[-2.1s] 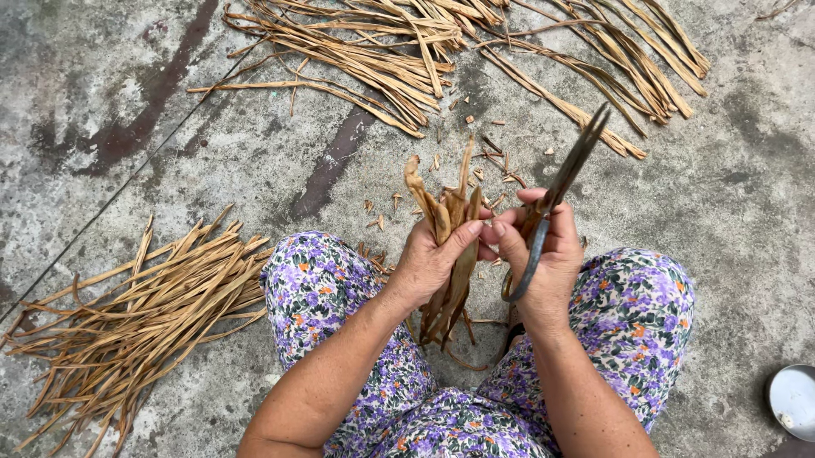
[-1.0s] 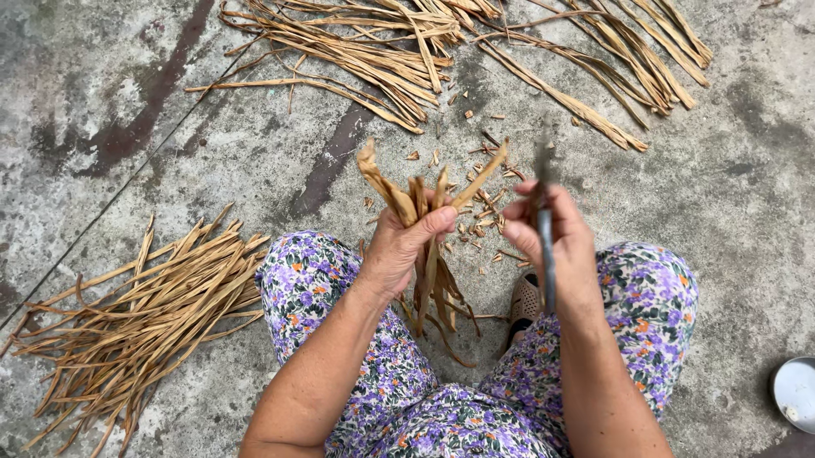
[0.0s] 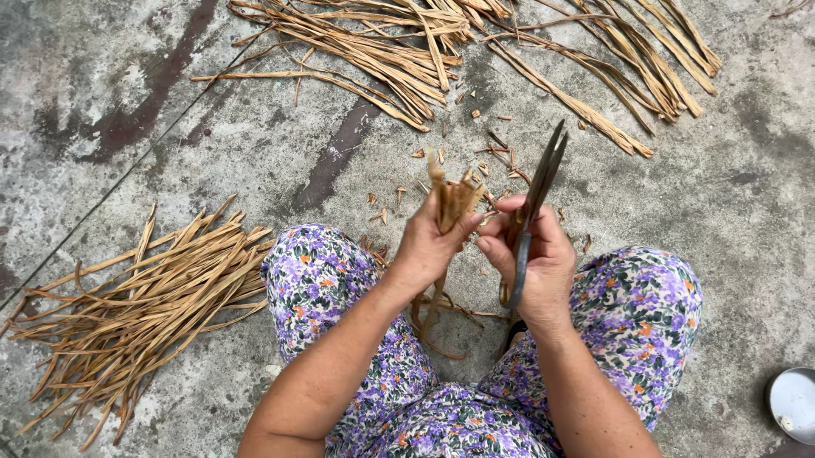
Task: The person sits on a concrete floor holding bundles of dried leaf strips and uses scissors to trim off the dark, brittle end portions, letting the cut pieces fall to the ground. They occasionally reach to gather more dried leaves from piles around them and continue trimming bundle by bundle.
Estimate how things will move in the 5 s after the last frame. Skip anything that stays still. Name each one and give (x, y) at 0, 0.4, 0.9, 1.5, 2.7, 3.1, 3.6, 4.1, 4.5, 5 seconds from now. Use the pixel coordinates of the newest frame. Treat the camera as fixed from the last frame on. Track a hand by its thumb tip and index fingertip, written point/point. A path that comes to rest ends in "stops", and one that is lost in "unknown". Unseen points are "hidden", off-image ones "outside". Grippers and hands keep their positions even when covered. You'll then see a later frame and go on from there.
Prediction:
large metal scissors: (527, 216) (524, 199) (552, 193) (577, 192) (505, 234) (464, 227) (444, 219) (641, 214) (633, 211) (446, 233)
bundle of dried leaf strips: (446, 235) (465, 240) (462, 248) (457, 256) (403, 235) (408, 238) (427, 237) (550, 214) (344, 164) (347, 169)
left hand: (478, 216)/(467, 200) (485, 240)/(470, 182) (484, 232)/(490, 212) (488, 255)/(489, 240) (436, 222)/(436, 208) (425, 216)/(429, 196) (438, 248)/(436, 189) (474, 294)/(468, 292) (340, 142)/(361, 150) (326, 153)/(343, 152)
right hand: (478, 240)/(500, 206) (474, 219)/(505, 189) (503, 212)/(529, 182) (521, 209)/(548, 178) (489, 266)/(493, 237) (425, 253)/(450, 210) (415, 231)/(435, 202) (565, 209)/(593, 188) (607, 219)/(610, 186) (409, 256)/(429, 227)

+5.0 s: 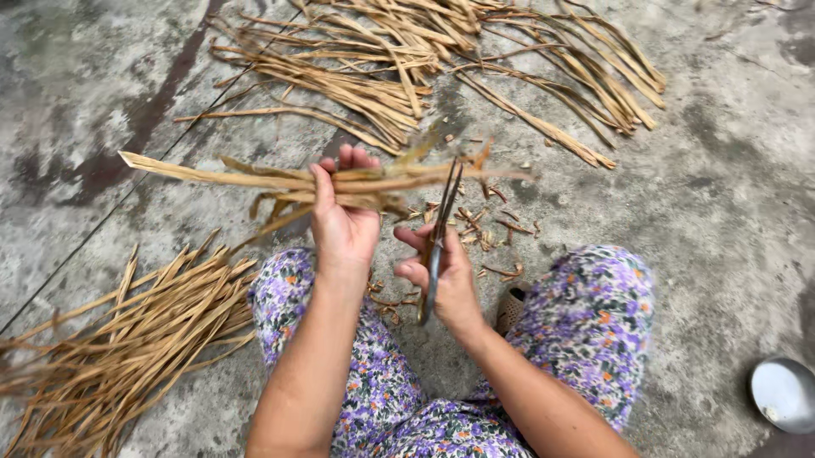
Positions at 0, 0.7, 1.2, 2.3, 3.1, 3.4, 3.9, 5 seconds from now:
large metal scissors: (438, 238) (435, 218) (495, 187) (475, 216) (473, 214) (468, 217) (480, 217) (447, 222)
bundle of dried leaf strips: (334, 184) (359, 207) (428, 215) (393, 184) (393, 201) (389, 198) (384, 204) (324, 191)
left hand: (311, 170)/(328, 167) (327, 187)/(348, 190) (413, 234)/(439, 246) (400, 186)/(416, 182) (398, 215)/(406, 199) (395, 214)/(401, 214) (397, 217)/(402, 188) (329, 186)/(347, 172)
right hand: (403, 264)/(420, 234) (392, 232)/(407, 216) (450, 199)/(484, 174) (446, 237)/(468, 189) (447, 252)/(472, 193) (442, 255)/(461, 201) (456, 256)/(472, 200) (424, 245)/(431, 214)

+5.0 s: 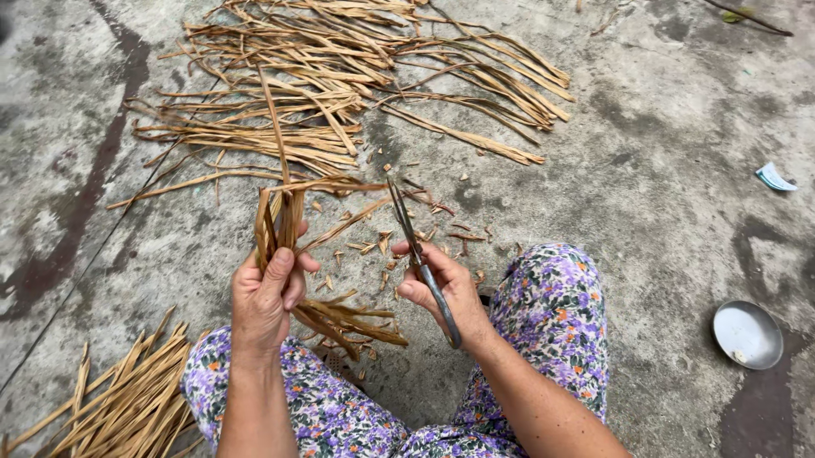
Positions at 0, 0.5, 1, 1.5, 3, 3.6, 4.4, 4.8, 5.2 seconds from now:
large metal scissors: (418, 257) (407, 271) (396, 276) (426, 260) (400, 289) (429, 271) (444, 258) (397, 283) (429, 258)
bundle of dried leaf strips: (280, 254) (263, 258) (271, 262) (293, 269) (232, 274) (225, 284) (236, 301) (272, 296) (298, 283)
left hand: (285, 249)/(301, 229) (268, 252)/(283, 235) (273, 267)/(291, 247) (292, 279)/(311, 264) (221, 279)/(247, 253) (211, 296)/(238, 272) (221, 317)/(250, 298) (257, 311)/(283, 298) (280, 292)/(308, 273)
right hand: (399, 287)/(399, 252) (393, 286)/(384, 275) (384, 297)/(376, 275) (409, 276)/(404, 252) (392, 307)/(379, 287) (423, 277)/(404, 275) (441, 263)/(417, 264) (404, 292)/(376, 287) (428, 268)/(407, 261)

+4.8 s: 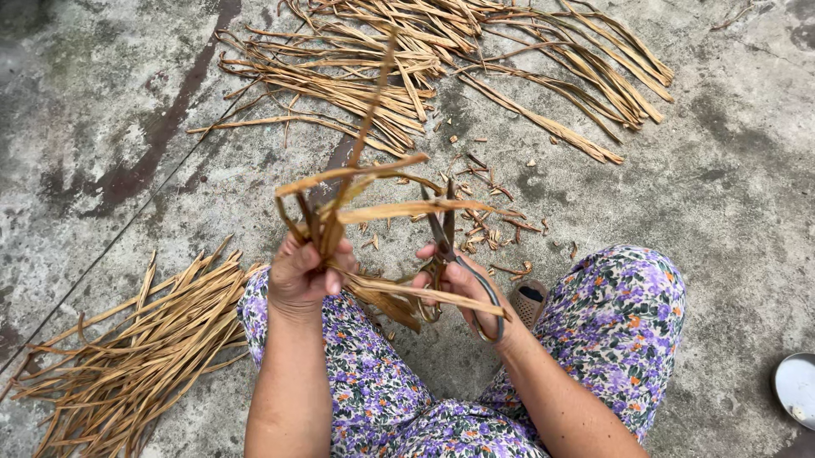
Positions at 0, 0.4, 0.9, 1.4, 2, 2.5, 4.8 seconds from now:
large metal scissors: (447, 254) (484, 236) (443, 261) (603, 226) (589, 206) (557, 210) hidden
bundle of dried leaf strips: (325, 242) (351, 234) (408, 221) (560, 238) (171, 268) (157, 318) hidden
left hand: (309, 253)/(335, 245) (333, 239)/(363, 226) (401, 201)/(423, 177) (519, 327)/(510, 286) (113, 236)/(140, 210) (168, 296)/(175, 305) (375, 101)/(376, 94)
right hand: (453, 265)/(423, 255) (481, 246)/(460, 235) (413, 284)/(427, 243) (582, 213)/(592, 193) (586, 194)/(572, 195) (563, 199)/(550, 192) unknown

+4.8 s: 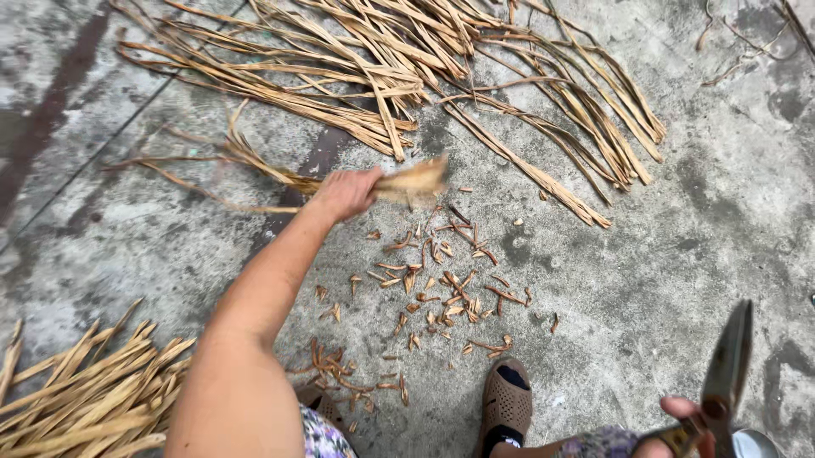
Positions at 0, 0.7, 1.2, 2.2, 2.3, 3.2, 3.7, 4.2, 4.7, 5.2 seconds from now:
bundle of dried leaf strips: (337, 188) outside outside outside outside outside outside outside outside outside
left hand: (381, 187)/(380, 176) outside outside outside outside outside outside outside outside outside

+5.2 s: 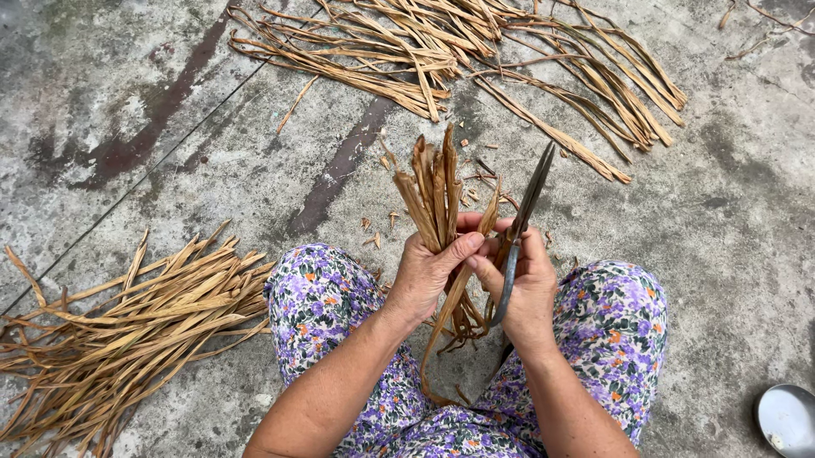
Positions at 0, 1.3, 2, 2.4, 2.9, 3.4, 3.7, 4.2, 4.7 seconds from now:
large metal scissors: (514, 235) (577, 235) (537, 248) (569, 247) (555, 229) (579, 242) (553, 239) (582, 232) (584, 236)
bundle of dried leaf strips: (446, 252) (457, 265) (426, 262) (428, 263) (456, 276) (461, 277) (474, 284) (468, 277) (460, 278)
left hand: (474, 238)/(483, 219) (482, 258)/(492, 252) (456, 255)/(451, 261) (462, 257)/(452, 271) (483, 269)/(495, 268) (489, 273)/(490, 284) (503, 289)/(497, 291) (485, 267)/(499, 279) (488, 275)/(492, 266)
right hand: (473, 257)/(495, 226) (527, 238)/(563, 211) (517, 289)/(526, 243) (529, 265)/(539, 240) (505, 254)/(534, 219) (530, 245)/(567, 213) (510, 257)/(543, 223) (532, 255)/(557, 224) (532, 248)/(563, 217)

